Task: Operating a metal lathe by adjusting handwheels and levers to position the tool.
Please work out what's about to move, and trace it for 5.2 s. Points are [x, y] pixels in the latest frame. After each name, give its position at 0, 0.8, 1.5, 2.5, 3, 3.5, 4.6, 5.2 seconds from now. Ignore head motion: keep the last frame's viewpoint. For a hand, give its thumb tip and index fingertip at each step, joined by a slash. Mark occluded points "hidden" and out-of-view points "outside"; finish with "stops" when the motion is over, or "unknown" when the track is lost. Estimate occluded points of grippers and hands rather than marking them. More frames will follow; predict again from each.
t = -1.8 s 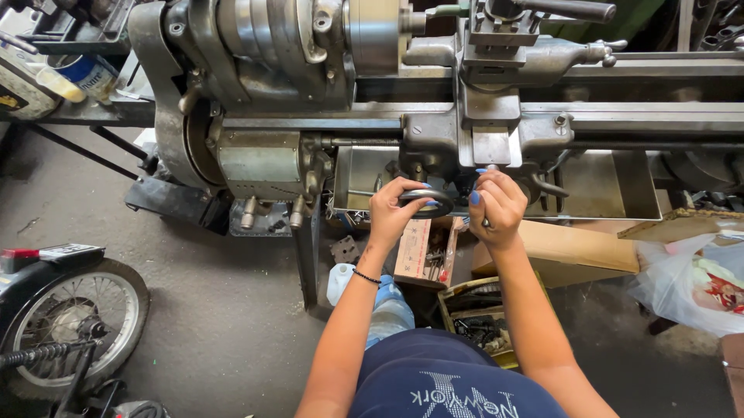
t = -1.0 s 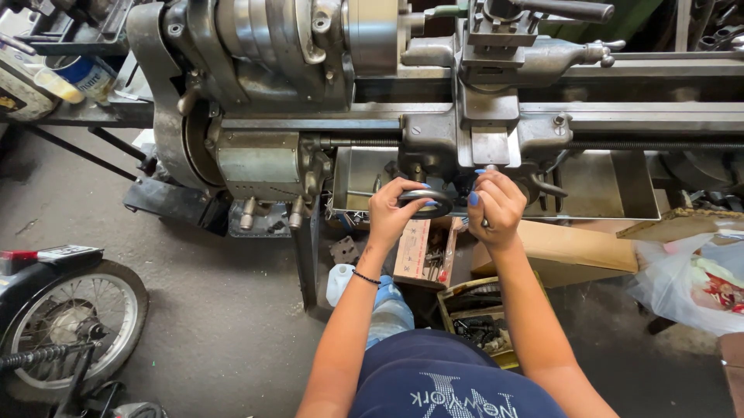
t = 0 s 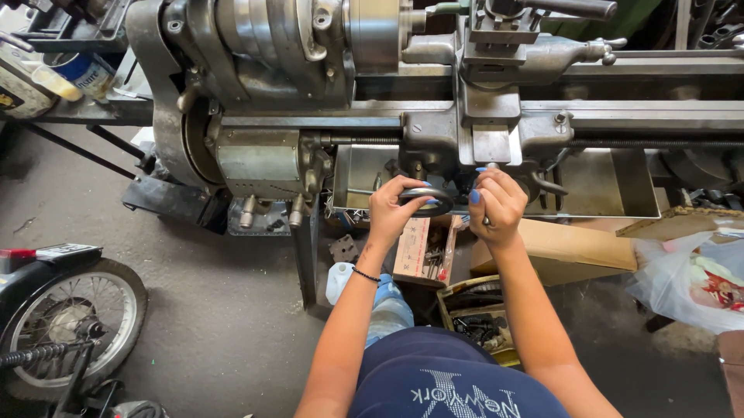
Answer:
left hand: [434, 196]/[426, 186] [433, 197]/[426, 186] [440, 198]/[436, 188] [442, 199]/[439, 188] [443, 198]/[438, 187] [452, 203]/[447, 191] [436, 199]/[432, 188] [425, 195]/[418, 183]
right hand: [474, 194]/[473, 200] [475, 194]/[474, 200] [476, 194]/[473, 201] [466, 195]/[474, 202] [460, 240]/[471, 188] [507, 197]/[508, 180] [471, 215]/[472, 228] [485, 215]/[473, 232]

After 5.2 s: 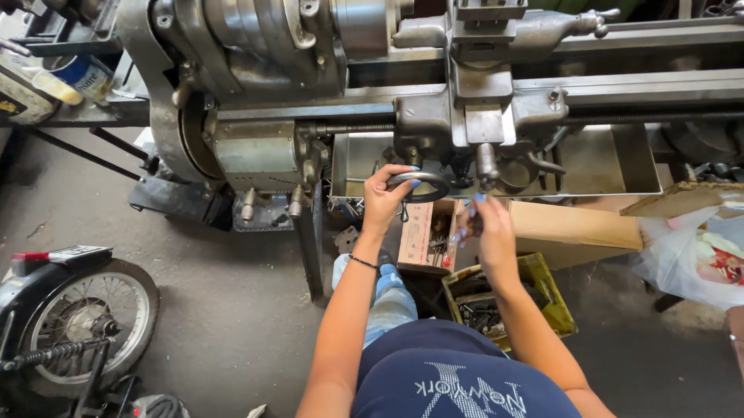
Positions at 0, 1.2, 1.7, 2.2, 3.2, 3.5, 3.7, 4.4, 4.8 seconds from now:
left hand: [420, 180]/[412, 169] [419, 180]/[412, 168] [418, 178]/[411, 167] [417, 180]/[410, 167] [429, 181]/[413, 177] stops
right hand: [479, 197]/[468, 215] [469, 183]/[502, 191] [471, 185]/[498, 191] [471, 186]/[496, 191] [471, 187]/[494, 191] [469, 188]/[502, 184] stops

